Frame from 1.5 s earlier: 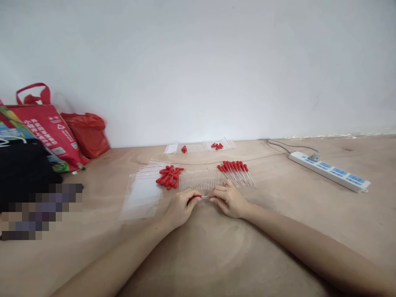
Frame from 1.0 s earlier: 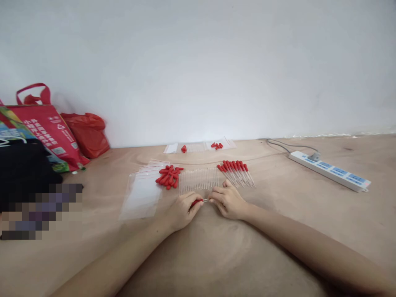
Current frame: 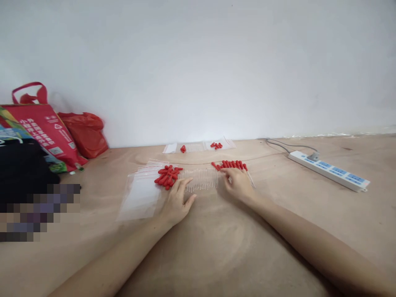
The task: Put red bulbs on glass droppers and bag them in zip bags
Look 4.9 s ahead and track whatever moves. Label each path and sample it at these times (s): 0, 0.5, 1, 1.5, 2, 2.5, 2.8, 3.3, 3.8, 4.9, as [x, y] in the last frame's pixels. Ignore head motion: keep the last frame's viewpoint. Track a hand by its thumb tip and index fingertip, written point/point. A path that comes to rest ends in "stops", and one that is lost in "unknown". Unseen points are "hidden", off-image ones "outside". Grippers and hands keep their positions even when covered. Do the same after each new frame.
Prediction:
red rubber bulb: [214, 165] [231, 163] hidden hidden hidden hidden hidden hidden hidden hidden
glass dropper tube: [222, 173] [235, 173] hidden hidden hidden hidden hidden hidden hidden hidden
red rubber bulb: hidden hidden hidden [167, 181] [192, 185] [200, 201] [200, 195] [198, 198] [198, 203] [225, 163]
glass dropper tube: hidden hidden hidden hidden [219, 181] [213, 191] [210, 195] [208, 199] [208, 201] [231, 172]
left hand: [192, 194]/[193, 180] [193, 197]/[195, 193] [183, 185]/[181, 183] [172, 180]/[168, 180] [187, 186]/[186, 189] [202, 200]/[205, 202] [200, 196]/[203, 197] [201, 199]/[203, 202] [203, 203]/[204, 207] [194, 197]/[197, 190]
right hand: [225, 176]/[221, 173] [236, 170]/[235, 168] [218, 174]/[221, 178] [217, 174]/[220, 176] [220, 180]/[219, 182] [216, 193]/[212, 192] [215, 197]/[210, 197] [213, 199]/[207, 199] [212, 200]/[210, 204] [227, 167]/[228, 167]

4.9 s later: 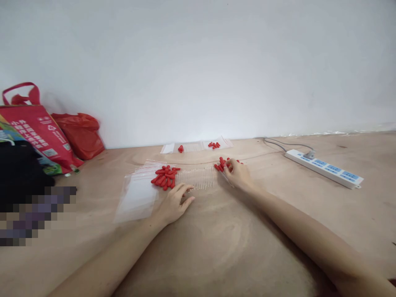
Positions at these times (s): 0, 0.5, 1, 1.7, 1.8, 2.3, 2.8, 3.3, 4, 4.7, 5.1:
red rubber bulb: hidden hidden [167, 182] [177, 183] [178, 184] [195, 197] [196, 196] [196, 198] [198, 203] [196, 199] [223, 163]
glass dropper tube: hidden hidden hidden [212, 176] [212, 178] [212, 187] [208, 195] [206, 198] [207, 201] [204, 199] [229, 172]
left hand: [192, 197]/[194, 191] [192, 197]/[194, 197] [174, 182]/[172, 179] [175, 185]/[171, 185] [175, 185]/[174, 182] [192, 198]/[195, 198] [197, 198]/[199, 199] [198, 199]/[201, 201] [200, 204]/[201, 208] [197, 201]/[200, 201] [194, 199]/[195, 196]
right hand: [225, 167]/[225, 166] [222, 170]/[224, 171] [214, 174]/[217, 177] [214, 174]/[216, 177] [214, 176]/[217, 180] [218, 191]/[214, 190] [215, 198]/[212, 198] [212, 199]/[209, 201] [212, 201]/[209, 204] [208, 202]/[205, 202] [227, 171]/[226, 170]

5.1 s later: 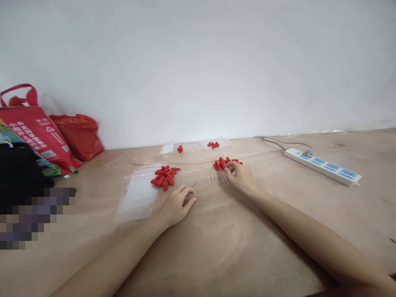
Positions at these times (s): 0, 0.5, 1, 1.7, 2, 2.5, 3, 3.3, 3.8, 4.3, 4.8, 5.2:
red rubber bulb: hidden hidden hidden [168, 183] [176, 182] [193, 192] [193, 191] [192, 193] [195, 200] [197, 201] [221, 162] [221, 164]
glass dropper tube: hidden hidden hidden [211, 174] [212, 182] [207, 189] [205, 191] [203, 193] [205, 200] [205, 201] [227, 171] [225, 173]
left hand: [193, 198]/[195, 196] [193, 198]/[194, 200] [191, 194]/[190, 195] [171, 182]/[172, 182] [176, 181]/[179, 180] [194, 195]/[197, 187] [192, 193]/[196, 193] [194, 195]/[195, 195] [197, 202]/[200, 205] [198, 203]/[201, 205] [192, 197]/[192, 196] [193, 198]/[193, 201]
right hand: [227, 170]/[225, 169] [223, 169]/[225, 170] [216, 171]/[219, 173] [212, 172]/[214, 173] [218, 184]/[216, 185] [215, 193]/[209, 192] [213, 194]/[208, 194] [210, 198]/[206, 198] [212, 199]/[210, 202] [208, 201]/[208, 205] [228, 169]/[225, 169] [226, 170]/[224, 170]

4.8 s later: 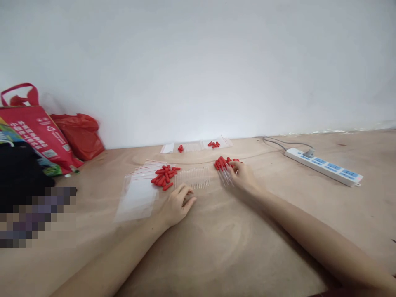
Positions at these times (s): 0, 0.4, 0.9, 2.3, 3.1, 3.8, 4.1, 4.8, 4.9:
red rubber bulb: hidden hidden hidden [168, 186] [194, 192] [194, 196] [196, 200] stops
glass dropper tube: hidden hidden hidden [208, 175] [209, 190] [206, 196] [206, 201] stops
left hand: [193, 197]/[193, 195] [194, 198]/[193, 201] [194, 198]/[194, 201] [170, 187]/[169, 185] [192, 194]/[195, 192] [197, 197]/[199, 200] [198, 201]/[200, 205] stops
right hand: [228, 168]/[226, 168] [226, 170]/[225, 169] [221, 169]/[224, 168] [212, 174]/[212, 176] [219, 194]/[210, 191] [213, 200]/[207, 199] [214, 200]/[208, 201] [209, 201]/[208, 208] [209, 201]/[208, 207]

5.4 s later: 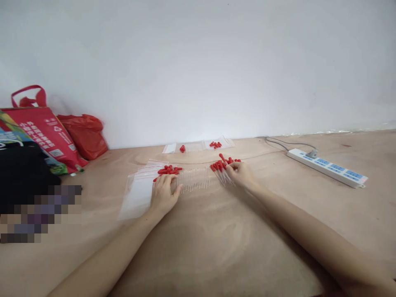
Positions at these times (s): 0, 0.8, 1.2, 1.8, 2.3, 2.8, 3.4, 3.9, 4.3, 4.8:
red rubber bulb: hidden [167, 181] [166, 180] [194, 191] [197, 195] [197, 199] [197, 203] [198, 199] [225, 162] [223, 165]
glass dropper tube: hidden hidden [206, 175] [214, 184] [208, 195] [207, 200] [207, 201] [206, 199] [231, 171] hidden
left hand: [179, 185]/[177, 179] [172, 181]/[167, 179] [166, 179]/[166, 178] [192, 192]/[196, 192] [199, 198]/[200, 198] [200, 200]/[200, 202] [201, 203]/[201, 207] [201, 200]/[202, 202] [194, 195]/[194, 194] [194, 195]/[194, 197]
right hand: [227, 168]/[225, 172] [209, 172]/[214, 175] [209, 175]/[211, 174] [219, 188]/[214, 186] [216, 199]/[211, 198] [214, 200]/[209, 201] [212, 201]/[211, 205] [209, 202]/[211, 205] [229, 170]/[227, 173] [223, 167]/[224, 169]

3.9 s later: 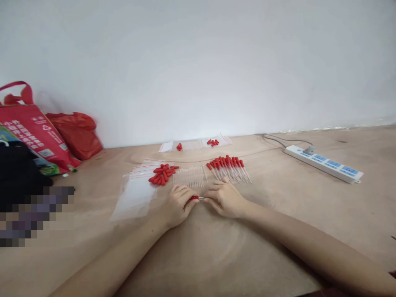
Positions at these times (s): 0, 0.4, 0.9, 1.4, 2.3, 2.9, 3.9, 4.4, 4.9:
red rubber bulb: [194, 198] [222, 160] [220, 163] hidden hidden hidden hidden hidden hidden
glass dropper tube: [202, 198] [228, 169] hidden hidden hidden hidden hidden hidden hidden
red rubber bulb: hidden hidden hidden hidden [158, 180] [190, 189] [192, 198] [192, 201] [192, 196]
glass dropper tube: hidden hidden hidden [203, 174] [221, 183] [204, 188] [202, 196] stops
left hand: [197, 199]/[198, 201] [190, 194]/[190, 193] [191, 194]/[190, 196] [169, 179]/[161, 178] [162, 178]/[157, 182] [188, 191]/[193, 189] [194, 199]/[196, 202] [196, 202]/[197, 205] [195, 198]/[197, 199]
right hand: [206, 201]/[207, 204] [226, 168]/[224, 171] [220, 165]/[221, 167] [206, 172]/[208, 174] [222, 183]/[225, 186] [213, 192]/[206, 189] [216, 195]/[201, 195] [208, 199]/[202, 202] [204, 202]/[202, 204]

